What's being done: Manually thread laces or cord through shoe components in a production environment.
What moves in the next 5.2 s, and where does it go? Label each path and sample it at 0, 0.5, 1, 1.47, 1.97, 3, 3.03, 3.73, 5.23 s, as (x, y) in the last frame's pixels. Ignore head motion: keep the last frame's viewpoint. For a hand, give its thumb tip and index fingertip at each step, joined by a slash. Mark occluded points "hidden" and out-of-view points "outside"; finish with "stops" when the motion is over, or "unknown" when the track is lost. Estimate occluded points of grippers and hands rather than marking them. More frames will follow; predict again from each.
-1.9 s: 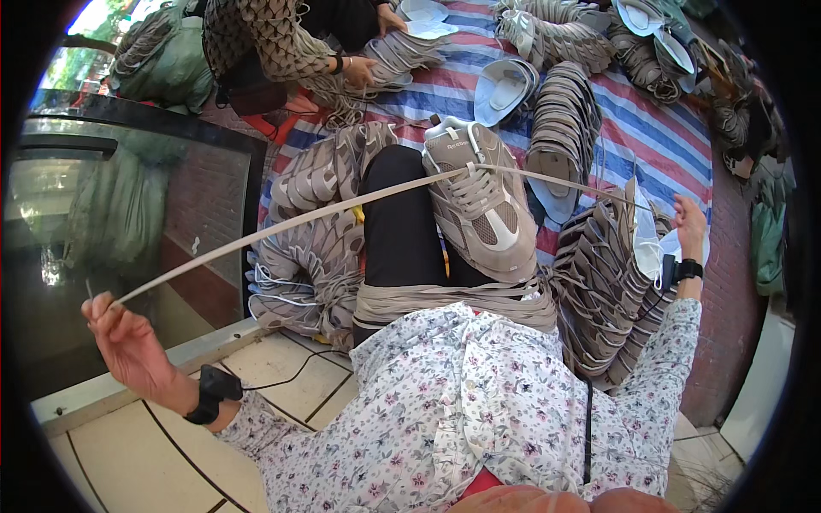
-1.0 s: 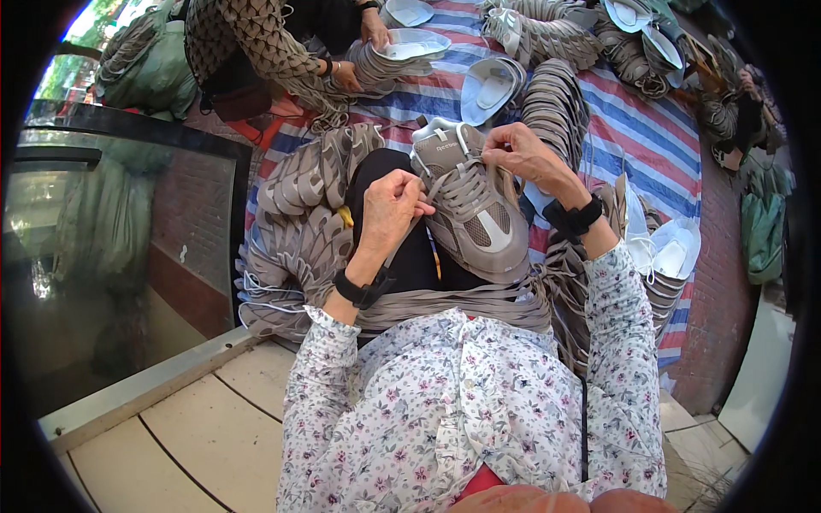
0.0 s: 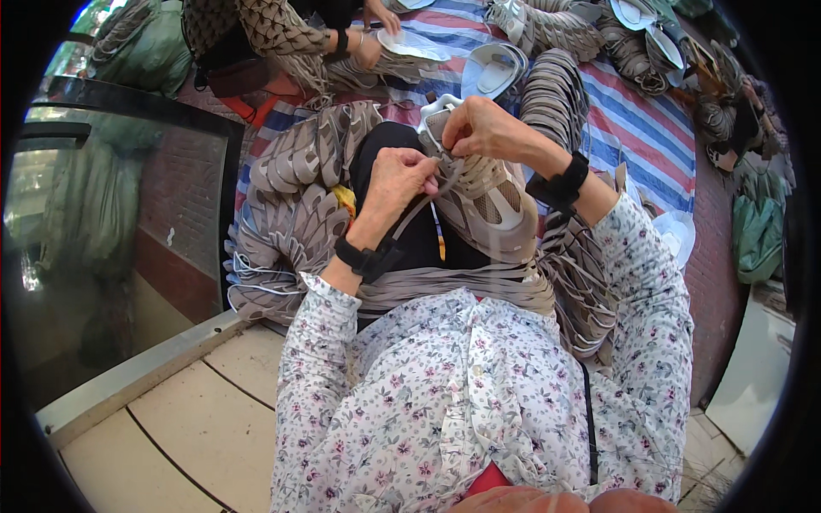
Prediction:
gray-brown sneaker upper: (481, 185) (484, 187) (487, 189) (489, 191) (496, 187) stops
flat beige shoelace: (464, 172) (469, 173) (472, 174) (467, 177) (476, 177) (480, 176) (480, 175) (490, 165) (487, 170)
left hand: (435, 158)/(436, 173) (436, 156)/(429, 160) (443, 153)/(435, 160) (422, 128)/(428, 114) (443, 166)/(442, 143) (454, 172)/(448, 154) (454, 171)/(448, 154) (478, 182)/(462, 167) (459, 153)/(472, 145)
right hand: (458, 150)/(452, 145) (459, 151)/(457, 145) (462, 152)/(462, 145) (465, 154)/(465, 143) (469, 157)/(456, 147) (473, 162)/(465, 156) (472, 162)/(464, 156) (507, 120)/(497, 110) (529, 56)/(523, 48)

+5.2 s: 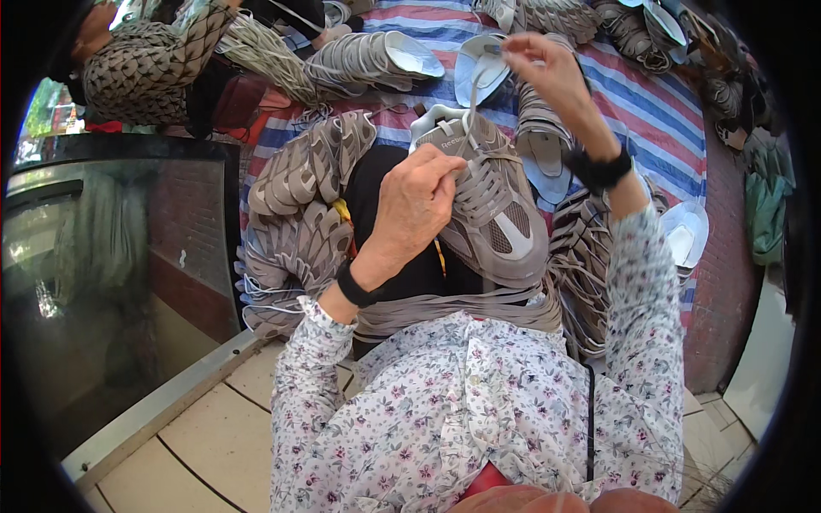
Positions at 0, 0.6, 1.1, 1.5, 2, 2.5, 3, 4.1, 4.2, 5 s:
gray-brown sneaker upper: (488, 199) (482, 205) (478, 209) (474, 214) (470, 207) (478, 200) stops
flat beige shoelace: (478, 177) (477, 189) (473, 195) (470, 201) (459, 184) (458, 166) (441, 146) (466, 174) (464, 176) (466, 184)
left hand: (446, 168)/(457, 159) (473, 150)/(472, 146) (469, 159)/(469, 152) (464, 165)/(464, 163) (358, 149)/(361, 151) (155, 252)/(155, 255) (132, 226)/(134, 217) (406, 198)/(415, 197) (417, 185)/(424, 188) (431, 174)/(425, 182)
right hand: (510, 54)/(503, 46) (491, 156)/(493, 155) (496, 170)/(500, 161) (497, 175)/(500, 168) (493, 159)/(493, 156) (486, 151)/(481, 148) (476, 155)/(460, 140) (653, 163)/(648, 157) (640, 160)/(636, 156) (492, 137)/(493, 140)

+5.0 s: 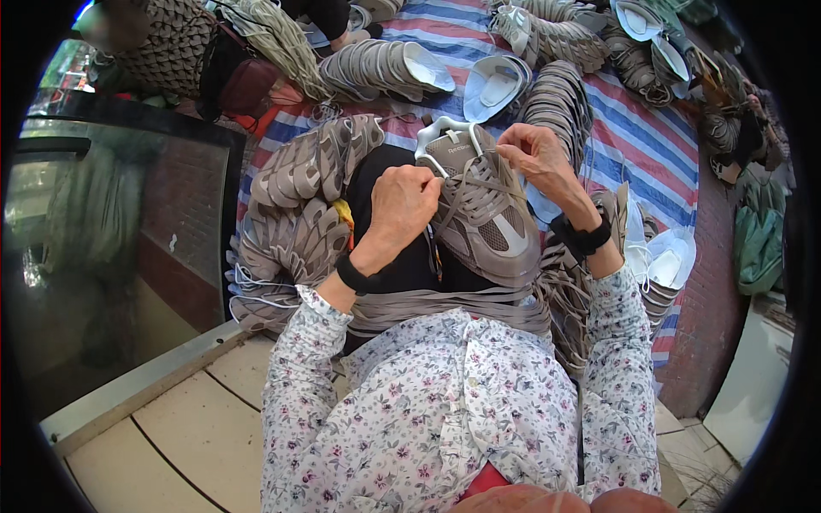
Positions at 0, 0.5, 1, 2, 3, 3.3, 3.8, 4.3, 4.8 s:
flat beige shoelace: (471, 191) (474, 191) (474, 194) (475, 198) (484, 180) (480, 181) (477, 178) (474, 190) (459, 194)
left hand: (438, 178)/(431, 186) (442, 181)/(432, 191) (438, 180)/(435, 187) (428, 166)/(430, 162) (472, 178)/(461, 173) (450, 169)/(441, 167) (451, 164)/(463, 160) (469, 152)/(470, 140) (463, 154)/(459, 153)
right hand: (500, 148)/(500, 152) (497, 145)/(502, 141) (485, 147)/(483, 141) (461, 169)/(456, 163) (501, 84)/(494, 90) (539, 63)/(523, 62) (565, 36)/(550, 30) (486, 156)/(485, 157) (468, 179)/(472, 170)

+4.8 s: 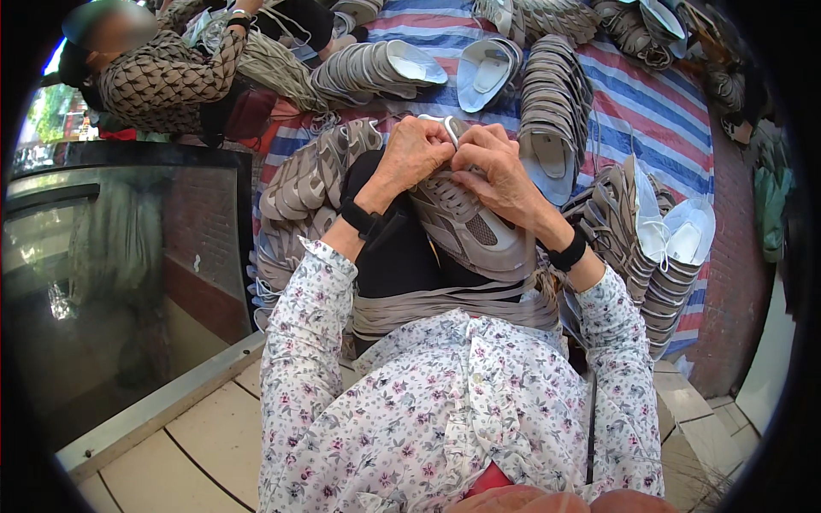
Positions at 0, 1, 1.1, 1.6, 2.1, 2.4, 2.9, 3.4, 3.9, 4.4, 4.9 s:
gray-brown sneaker upper: (470, 205) (476, 197) (479, 196) (480, 199) (480, 191) (480, 201) (471, 195) (471, 195) (479, 192) stops
flat beige shoelace: (454, 189) (466, 168) (469, 169) (449, 169) (443, 152) (445, 172) (459, 163) (470, 167) (470, 171) stops
left hand: (451, 148)/(449, 148) (278, 200)/(280, 198) (263, 214)/(264, 211) (221, 213)/(221, 212) (198, 185)/(205, 172) (184, 198)/(188, 184) (379, 322)/(398, 321) (416, 169)/(418, 163) (425, 164)/(416, 152) stops
right hand: (457, 173)/(459, 164) (477, 144)/(496, 155) (476, 146)/(493, 156) (467, 160)/(453, 160) (450, 158)/(454, 153) (466, 164)/(471, 158) (610, 98)/(604, 103) (668, 127)/(660, 117) (584, 119)/(579, 114) (485, 127)/(478, 128) (475, 131)/(467, 125)

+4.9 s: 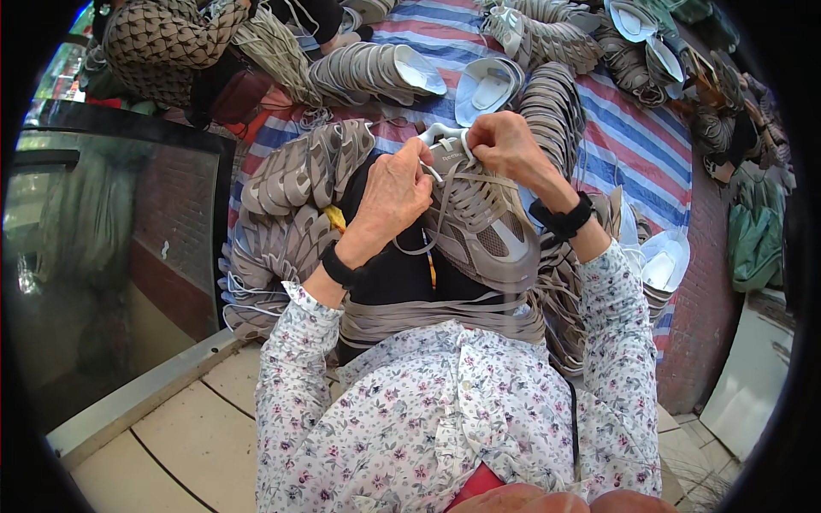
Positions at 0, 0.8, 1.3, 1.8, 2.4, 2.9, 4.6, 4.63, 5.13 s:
left hand: (423, 173)/(424, 160) (424, 183)/(420, 166) (422, 185)/(421, 172) (442, 190)/(430, 168) (450, 170)/(441, 170) (431, 176)/(420, 180) (426, 167)/(431, 160) (427, 166)/(432, 159) (425, 159)/(431, 156)
right hand: (482, 150)/(474, 143) (442, 175)/(430, 169) (439, 172)/(422, 165) (525, 67)/(520, 70) (528, 69)/(512, 71) (540, 50)/(527, 49) (500, 153)/(500, 150) (502, 153)/(501, 149) (505, 171)/(501, 160)

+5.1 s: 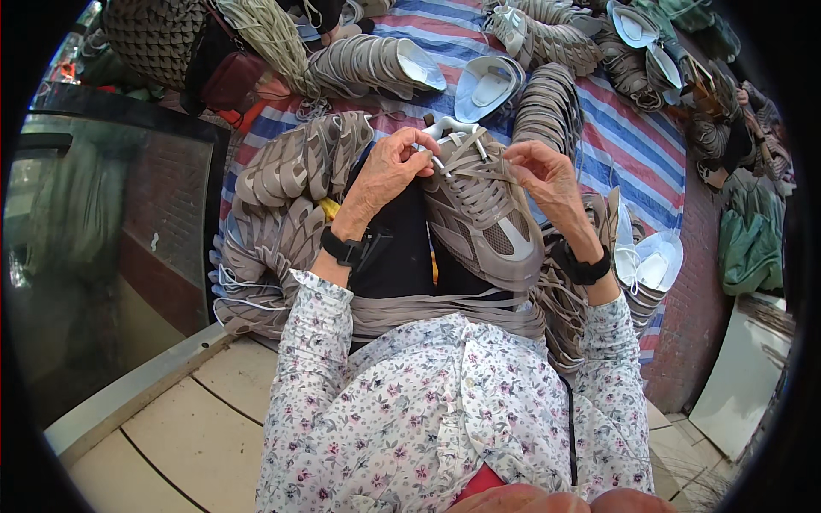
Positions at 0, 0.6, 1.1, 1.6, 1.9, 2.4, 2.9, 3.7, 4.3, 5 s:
left hand: (430, 153)/(436, 151) (447, 167)/(447, 155) (454, 166)/(442, 159) (453, 166)/(447, 153) (441, 163)/(438, 153) (435, 168)/(431, 165) (446, 174)/(442, 167) (446, 147)/(428, 168) (447, 177)/(441, 175) (449, 144)/(451, 141)
right hand: (509, 168)/(505, 157) (491, 161)/(489, 155) (496, 156)/(492, 149) (496, 154)/(491, 145) (494, 156)/(490, 147) (501, 153)/(495, 145) (497, 149)/(490, 140) (472, 141)/(475, 136) (479, 130)/(472, 126) (498, 149)/(495, 144)

